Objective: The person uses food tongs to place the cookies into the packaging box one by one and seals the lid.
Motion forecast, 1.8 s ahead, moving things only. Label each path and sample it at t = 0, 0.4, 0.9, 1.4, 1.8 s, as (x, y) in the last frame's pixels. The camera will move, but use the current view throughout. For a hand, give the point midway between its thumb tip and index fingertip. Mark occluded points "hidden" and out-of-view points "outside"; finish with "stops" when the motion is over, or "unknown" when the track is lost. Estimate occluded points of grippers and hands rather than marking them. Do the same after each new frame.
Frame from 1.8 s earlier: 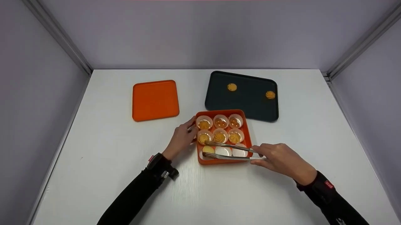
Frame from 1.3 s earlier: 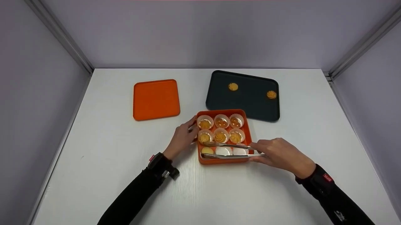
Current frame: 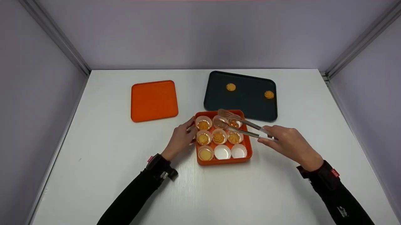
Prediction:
metal food tongs: (259, 133) (267, 123) (268, 113) (262, 105) (260, 103)
right hand: (260, 139) (265, 126) (267, 114) (261, 110) (258, 108)

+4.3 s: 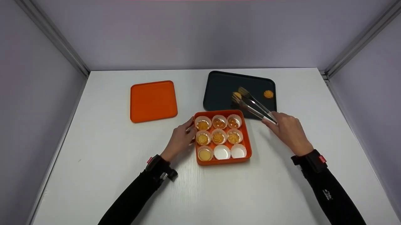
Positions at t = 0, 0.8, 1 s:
metal food tongs: (268, 117) (272, 128) (270, 134)
golden swirl cookie: (237, 96) (233, 112) (230, 121)
right hand: (265, 119) (272, 132) (270, 138)

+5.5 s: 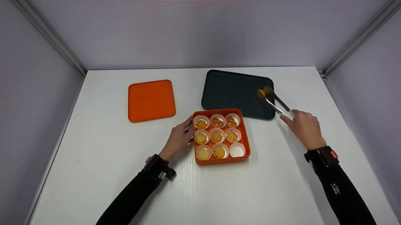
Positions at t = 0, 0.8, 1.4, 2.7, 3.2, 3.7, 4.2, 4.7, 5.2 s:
metal food tongs: (286, 112) (284, 113) (284, 114) (282, 121) (282, 127) (281, 141) (283, 148) (276, 146) (275, 148)
golden swirl cookie: (262, 93) (261, 94) (260, 96) (252, 100) (245, 107) (239, 131) (238, 146) (236, 149) (236, 151)
right hand: (286, 115) (284, 115) (285, 115) (284, 123) (283, 129) (282, 145) (284, 153) (280, 152) (278, 152)

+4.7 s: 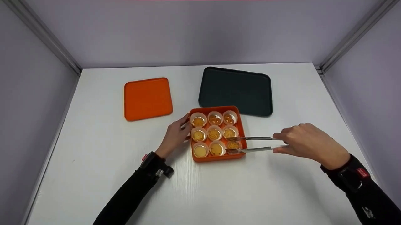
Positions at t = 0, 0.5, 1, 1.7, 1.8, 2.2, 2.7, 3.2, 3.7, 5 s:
metal food tongs: (273, 143) (272, 144) (277, 129) (299, 117) (302, 117) (302, 120) stops
left hand: (190, 118) (190, 118) (190, 118) (190, 118) (190, 118) (190, 119) (190, 118) (190, 118) (186, 117) (125, 107)
right hand: (277, 149) (275, 148) (277, 132) (298, 118) (300, 119) (301, 120) (301, 123) (300, 127) (301, 120) (256, 127)

